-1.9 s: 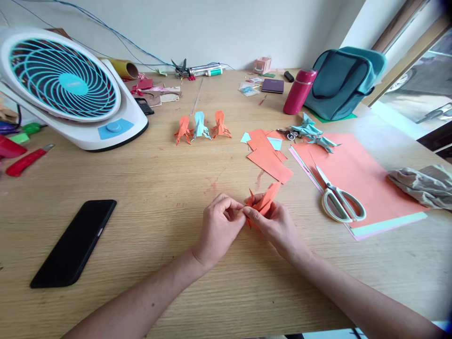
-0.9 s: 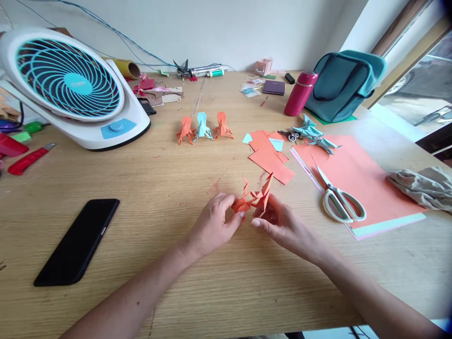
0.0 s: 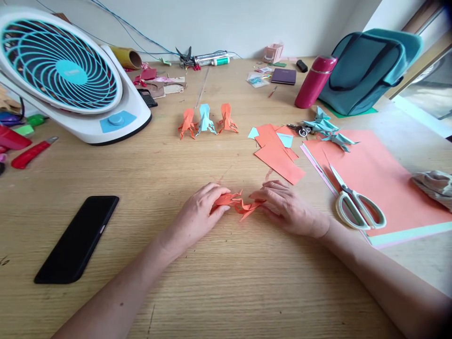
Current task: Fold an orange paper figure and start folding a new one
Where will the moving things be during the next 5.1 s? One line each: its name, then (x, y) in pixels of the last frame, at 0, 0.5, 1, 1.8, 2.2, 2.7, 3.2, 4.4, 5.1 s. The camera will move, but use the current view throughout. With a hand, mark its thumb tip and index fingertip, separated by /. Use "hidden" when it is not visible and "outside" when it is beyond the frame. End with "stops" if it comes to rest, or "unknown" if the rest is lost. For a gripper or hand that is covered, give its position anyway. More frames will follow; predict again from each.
orange origami figure: (240, 204) (242, 210) (244, 200) (243, 200) (241, 206) (243, 208) stops
left hand: (225, 204)/(232, 197) (226, 201)/(233, 192) (228, 201)/(235, 188) (226, 203)/(232, 193) (235, 210)/(239, 201) (238, 213)/(241, 206) (242, 217)/(243, 207) stops
right hand: (261, 206)/(248, 200) (253, 227)/(240, 209) (259, 214)/(250, 197) (263, 209)/(252, 195) (255, 214)/(241, 197) (256, 215)/(241, 202) (252, 218)/(242, 207) (255, 217)/(246, 207) (253, 224)/(243, 201)

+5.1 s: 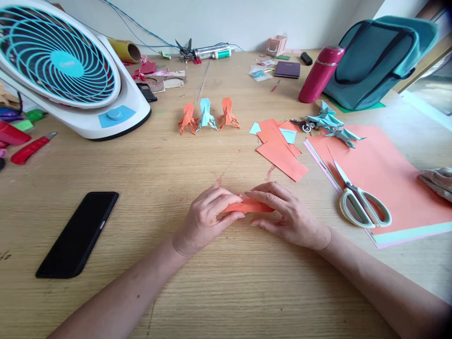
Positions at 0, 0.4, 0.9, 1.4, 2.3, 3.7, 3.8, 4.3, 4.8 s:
orange origami figure: (246, 205) (247, 206) (248, 205) (239, 192) (240, 197) (242, 180) (242, 168) (241, 140) (245, 136)
left hand: (243, 213)/(243, 203) (243, 213)/(242, 204) (243, 213)/(244, 203) (237, 200)/(230, 198) (226, 203)/(229, 208) (230, 199)/(230, 201) (230, 187)/(230, 189) (232, 152)/(232, 155) (236, 151)/(236, 152)
right hand: (254, 221)/(244, 197) (257, 215)/(244, 196) (256, 218)/(246, 188) (256, 201)/(251, 189) (258, 204)/(252, 206) (249, 202)/(247, 204) (248, 190)/(246, 192) (248, 154)/(250, 159) (263, 136)/(259, 130)

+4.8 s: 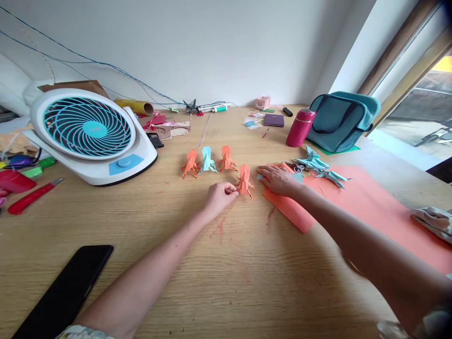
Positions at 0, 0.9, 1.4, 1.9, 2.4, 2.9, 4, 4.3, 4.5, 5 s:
orange origami figure: (244, 181) (253, 163) (253, 160) (257, 159) (255, 161) (255, 161) (256, 163) (252, 162) (248, 161) (252, 165)
left hand: (237, 194)/(238, 196) (243, 175)/(246, 177) (257, 165)/(249, 160) (255, 166)/(254, 160) (252, 169)/(252, 162) (251, 169)/(253, 163) (252, 169)/(255, 166) (249, 169)/(250, 165) (249, 167)/(245, 161) (243, 167)/(245, 169)
right hand: (261, 179)/(256, 172) (256, 174)/(257, 177) (269, 166)/(263, 165) (270, 165)/(261, 160) (258, 168)/(258, 173) (257, 168)/(257, 173) (254, 166)/(257, 173) (259, 160)/(257, 169) (263, 164)/(259, 165) (264, 166)/(259, 167)

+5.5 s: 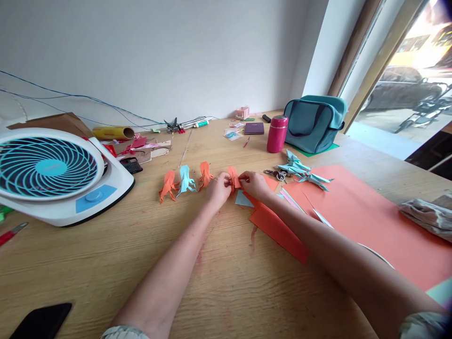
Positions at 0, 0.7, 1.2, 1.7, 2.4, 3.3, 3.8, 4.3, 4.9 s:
left hand: (229, 187)/(233, 180) (225, 188)/(229, 183) (228, 188)/(230, 188) (223, 186)/(227, 186) (244, 190)/(229, 178) (236, 184)/(227, 183) (233, 183)/(227, 183) (224, 178)/(223, 181) (210, 224)/(215, 221)
right hand: (244, 181)/(238, 181) (249, 177)/(242, 175) (240, 180)/(239, 179) (247, 177)/(241, 176) (231, 168)/(234, 169) (231, 171)/(234, 171) (232, 172)/(234, 173) (239, 170)/(241, 173) (237, 171)/(240, 171)

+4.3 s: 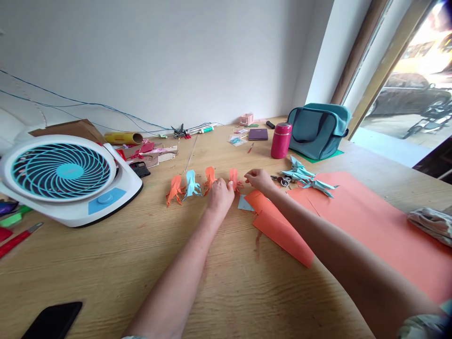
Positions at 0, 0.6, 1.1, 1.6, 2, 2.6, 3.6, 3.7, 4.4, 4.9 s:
left hand: (229, 183)/(227, 186) (215, 228)/(220, 225) (218, 240)/(224, 239) (219, 242)/(226, 240) (221, 244)/(227, 242) (220, 245)/(227, 244) (211, 234)/(216, 234) (213, 235)/(219, 236) (212, 234)/(218, 234) (215, 238)/(221, 241)
right hand: (244, 175)/(245, 178) (241, 176)/(244, 176) (229, 183)/(239, 177) (228, 175)/(234, 171) (226, 175)/(232, 171) (227, 174)/(232, 170) (227, 238)/(223, 240) (225, 238)/(224, 242) (228, 240)/(224, 244) (232, 243)/(226, 250)

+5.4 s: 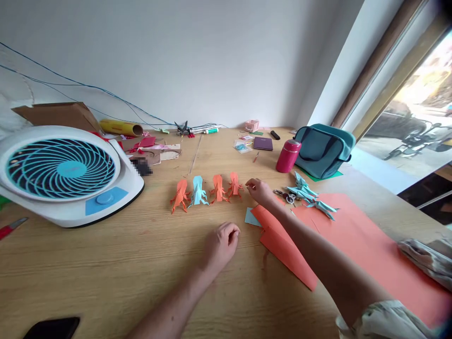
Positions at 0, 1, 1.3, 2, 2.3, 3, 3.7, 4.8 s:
left hand: (234, 233)/(239, 237) (236, 236)/(239, 241) (235, 236)/(239, 240) (220, 200)/(222, 196) (217, 199)/(219, 195) (216, 198)/(219, 194) (201, 208)/(197, 193) (194, 206)/(182, 187)
right hand: (250, 188)/(245, 187) (243, 198)/(241, 191) (250, 192)/(246, 188) (242, 198)/(239, 191) (245, 198)/(241, 192) (242, 199)/(239, 194) (242, 199)/(243, 193) (234, 199)/(237, 187)

